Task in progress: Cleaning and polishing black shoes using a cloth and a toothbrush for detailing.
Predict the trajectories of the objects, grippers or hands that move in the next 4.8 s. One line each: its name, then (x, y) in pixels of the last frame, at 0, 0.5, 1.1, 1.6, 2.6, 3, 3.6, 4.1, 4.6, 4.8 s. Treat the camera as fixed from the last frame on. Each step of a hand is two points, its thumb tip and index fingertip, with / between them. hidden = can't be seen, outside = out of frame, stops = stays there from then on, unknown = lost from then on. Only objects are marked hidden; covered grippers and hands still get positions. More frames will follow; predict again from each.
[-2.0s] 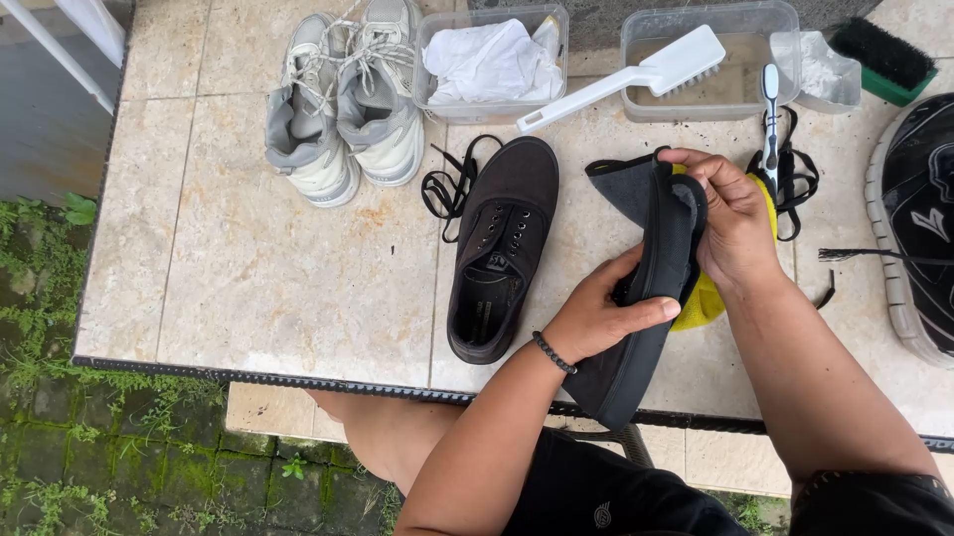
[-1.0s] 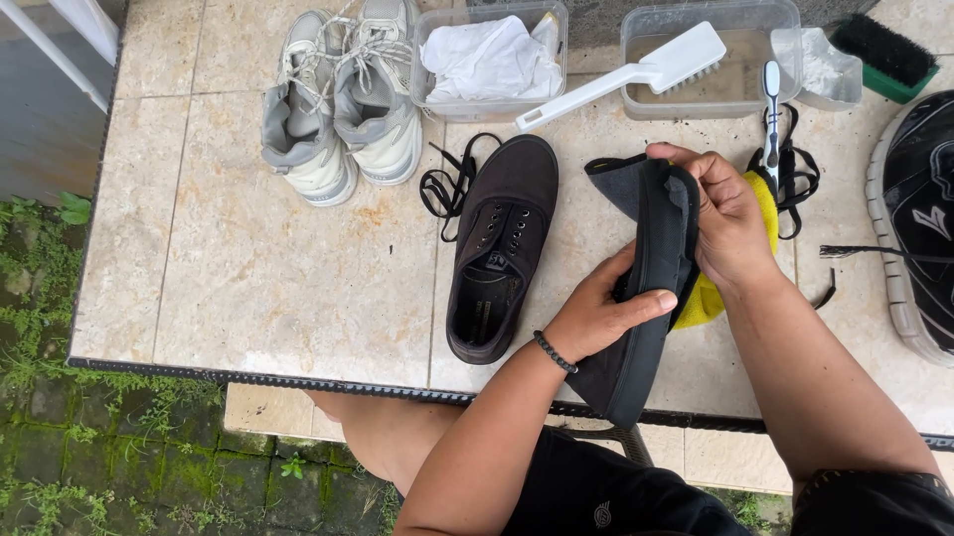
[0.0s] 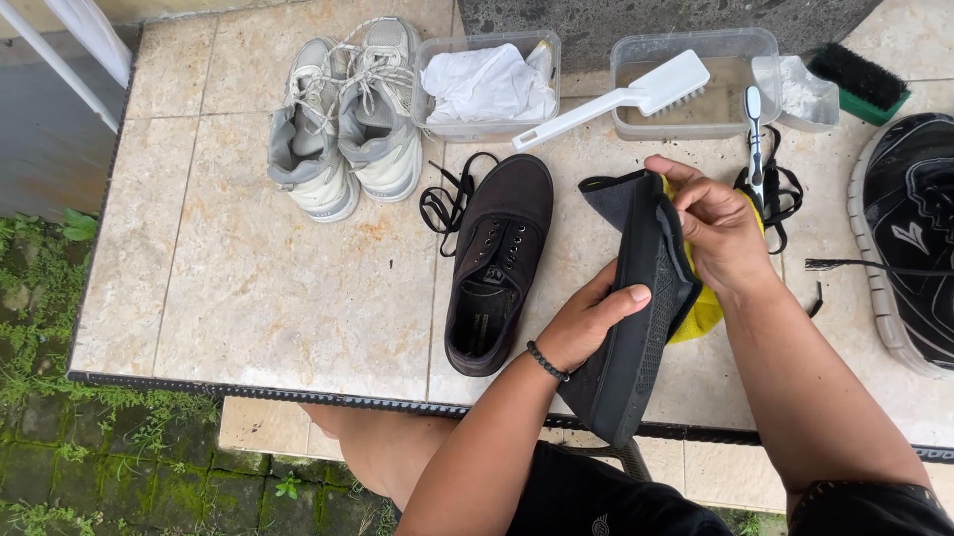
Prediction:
black canvas shoe: (632, 310) (631, 316) (633, 311) (652, 302) (625, 279) (621, 273) (627, 262) (614, 251) (583, 232) (612, 243)
yellow and grey cloth: (692, 275) (689, 275) (689, 281) (702, 288) (684, 262) (678, 261) stops
left hand: (644, 293)/(642, 248) (654, 296)/(645, 247) (666, 307)/(645, 248) (679, 328)/(655, 253) (636, 292)/(613, 227) (630, 284)/(608, 221) (634, 279)/(620, 229) (619, 276)/(600, 227) (585, 256)/(567, 209) (616, 268)/(594, 216)
right hand: (667, 213)/(677, 214) (668, 204)/(676, 213) (663, 196)/(653, 196) (707, 166)/(696, 179) (665, 191)/(668, 188) (659, 198)/(662, 180) (658, 197)/(664, 172) (659, 197)/(656, 172) (646, 212)/(640, 194) (650, 201)/(641, 171)

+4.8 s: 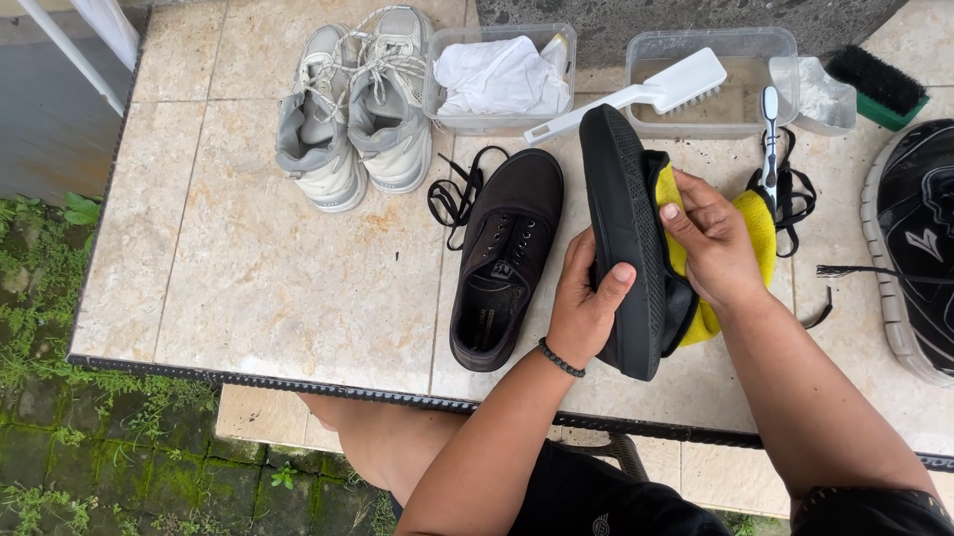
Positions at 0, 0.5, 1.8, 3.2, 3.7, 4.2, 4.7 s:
black canvas shoe: (623, 241) (656, 276) (611, 242) (726, 180) (723, 173) (663, 198) (657, 222)
yellow and grey cloth: (683, 259) (709, 244) (682, 255) (633, 232) (585, 225) (635, 230) (621, 226)
left hand: (626, 266)/(605, 214) (671, 303)/(653, 239) (643, 284)/(591, 203) (644, 291)/(618, 238) (583, 255)/(578, 216) (646, 260)/(649, 252) (611, 241)/(603, 199)
right hand: (662, 200)/(654, 170) (718, 180)/(721, 152) (678, 233)/(688, 220) (773, 183)/(706, 166) (793, 172)/(712, 140) (705, 201)/(682, 176) (684, 231)/(664, 179)

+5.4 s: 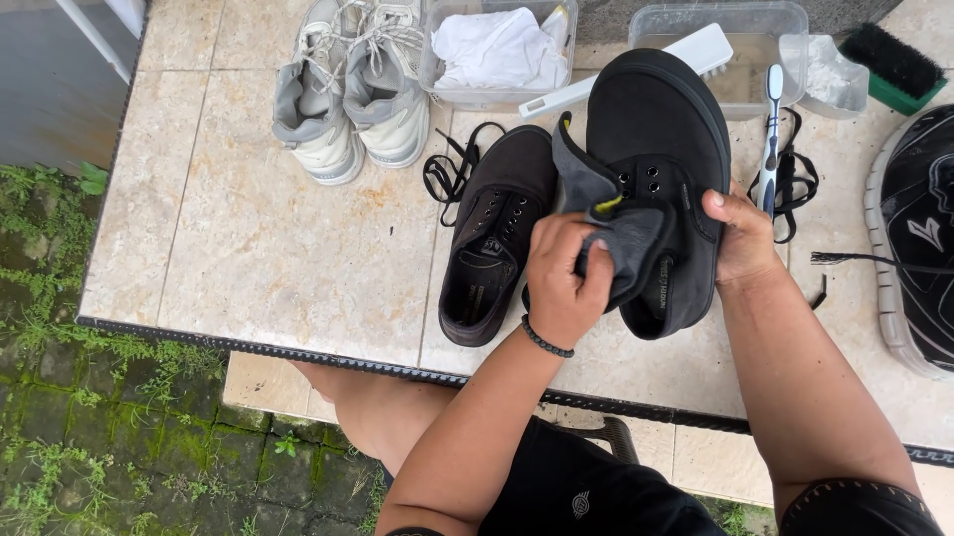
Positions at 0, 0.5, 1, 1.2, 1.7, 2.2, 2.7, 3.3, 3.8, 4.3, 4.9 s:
black canvas shoe: (659, 186) (651, 219) (646, 219) (630, 223) (632, 223) (630, 189) (649, 174) (663, 157) (673, 146) (680, 141) (696, 141)
yellow and grey cloth: (611, 226) (593, 228) (580, 231) (568, 224) (570, 230) (563, 215) (587, 214) (598, 222) stops
left hand: (599, 239)/(600, 244) (597, 214)/(558, 204) (579, 211)/(542, 201) (557, 200)/(535, 201) (575, 204)/(539, 187) (545, 199)/(522, 170) (577, 207)/(563, 171) (604, 212)/(583, 204) (590, 220)/(580, 203) (607, 222)/(587, 229) (610, 223)/(586, 226)
right hand: (701, 198)/(680, 151) (678, 258)/(666, 190) (680, 262)/(654, 188) (661, 265)/(632, 187) (655, 274)/(633, 191) (641, 280)/(624, 211) (662, 262)/(643, 203) (666, 238)/(640, 186) (680, 221)/(648, 167) stops

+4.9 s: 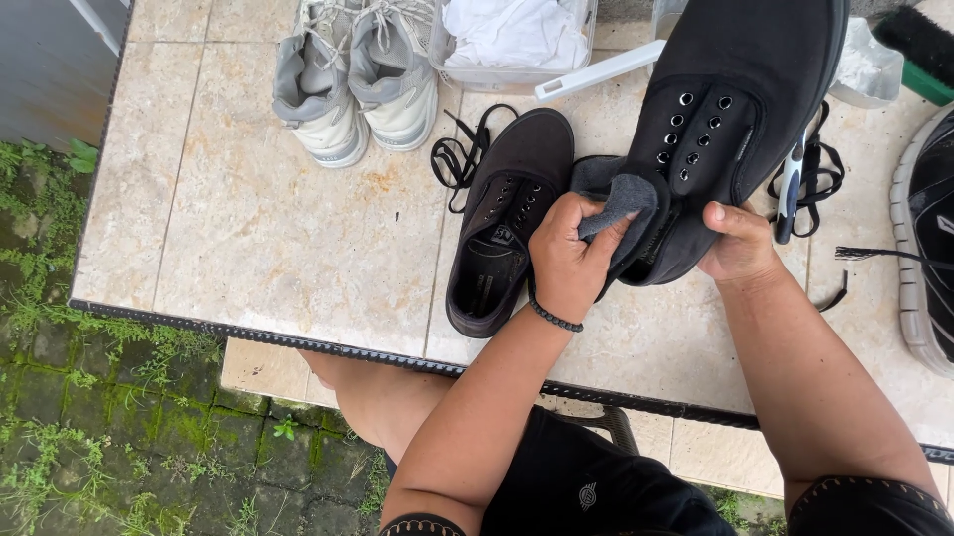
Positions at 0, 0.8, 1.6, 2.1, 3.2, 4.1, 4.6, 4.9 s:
black canvas shoe: (721, 127) (746, 109) (699, 129) (678, 133) (665, 135) (694, 128) (684, 143) (685, 140)
yellow and grey cloth: (620, 217) (648, 232) (644, 251) (624, 230) (635, 226) (642, 222) (564, 202) (640, 230)
left hand: (630, 211)/(604, 214) (664, 235)/(671, 229) (660, 235)/(653, 221) (645, 234)/(615, 182) (651, 230)/(666, 186) (654, 239)/(675, 211) (540, 222)/(520, 173) (618, 218)/(603, 170)
right hand: (705, 212)/(675, 156) (778, 175)/(715, 131) (732, 184)/(678, 147) (678, 238)/(663, 186) (688, 222)/(662, 170) (708, 212)/(678, 179) (728, 204)/(669, 169) (721, 216)/(664, 180)

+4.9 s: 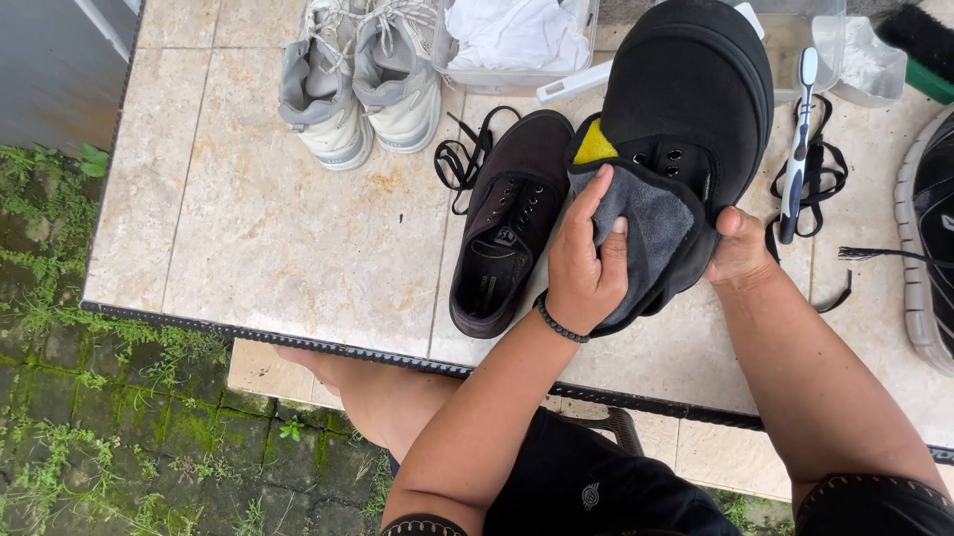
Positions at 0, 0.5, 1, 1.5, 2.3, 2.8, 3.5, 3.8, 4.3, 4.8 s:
black canvas shoe: (686, 141) (744, 129) (672, 156) (722, 133) (687, 157) (675, 198) (671, 203) (671, 216) stops
yellow and grey cloth: (641, 231) (643, 243) (610, 253) (663, 260) (616, 277) (628, 303) (637, 306) (618, 296) (615, 298) (590, 293)
left hand: (619, 219)/(604, 172) (637, 245)/(629, 209) (603, 225)/(568, 182) (679, 262)/(670, 234) (604, 228)/(599, 206) (628, 247)/(614, 230) (630, 234)/(628, 222) (600, 219)/(603, 219) (597, 231)/(608, 212) (561, 253)/(557, 222)
right hand: (723, 217)/(666, 181) (784, 182)/(714, 144) (718, 204)/(663, 183) (762, 187)/(678, 157) (747, 183)/(685, 153) (694, 165)/(728, 118) (684, 171)/(704, 129) (675, 178)/(695, 134) (636, 233)/(650, 167) (705, 208)/(714, 164)

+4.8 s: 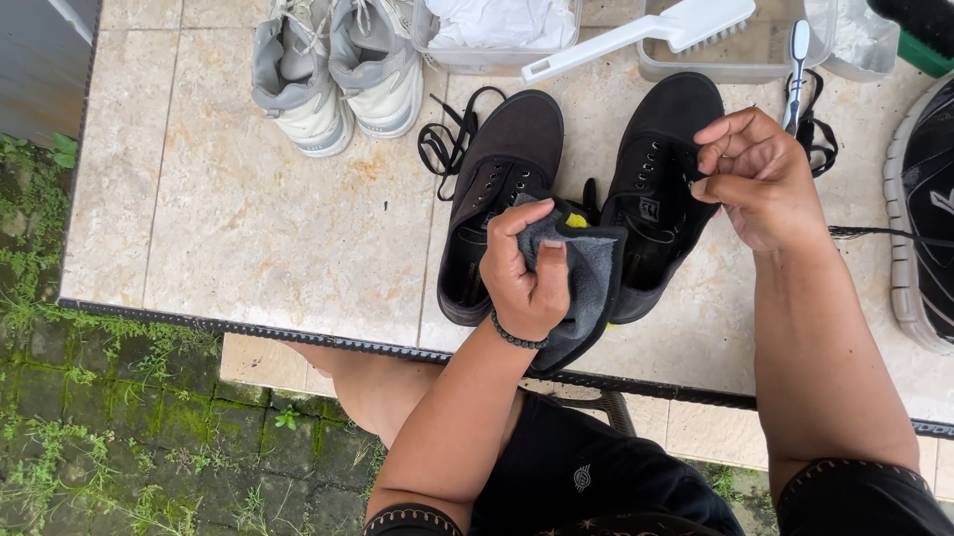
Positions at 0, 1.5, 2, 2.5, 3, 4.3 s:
black canvas shoe: (659, 197) (680, 215) stops
yellow and grey cloth: (578, 280) (550, 264) stops
black shoelace: (815, 141) (815, 141) (815, 141) (815, 141) (800, 160) outside
left hand: (548, 239)/(543, 207) (678, 273)/(652, 224) (641, 252)/(665, 217) (651, 243)/(656, 215) (649, 242)/(656, 218) (651, 245)/(662, 234)
right hand: (695, 188)/(704, 143) (761, 148)/(758, 123) (721, 132)/(737, 121) (848, 88)/(873, 65) (796, 166)/(794, 126) outside

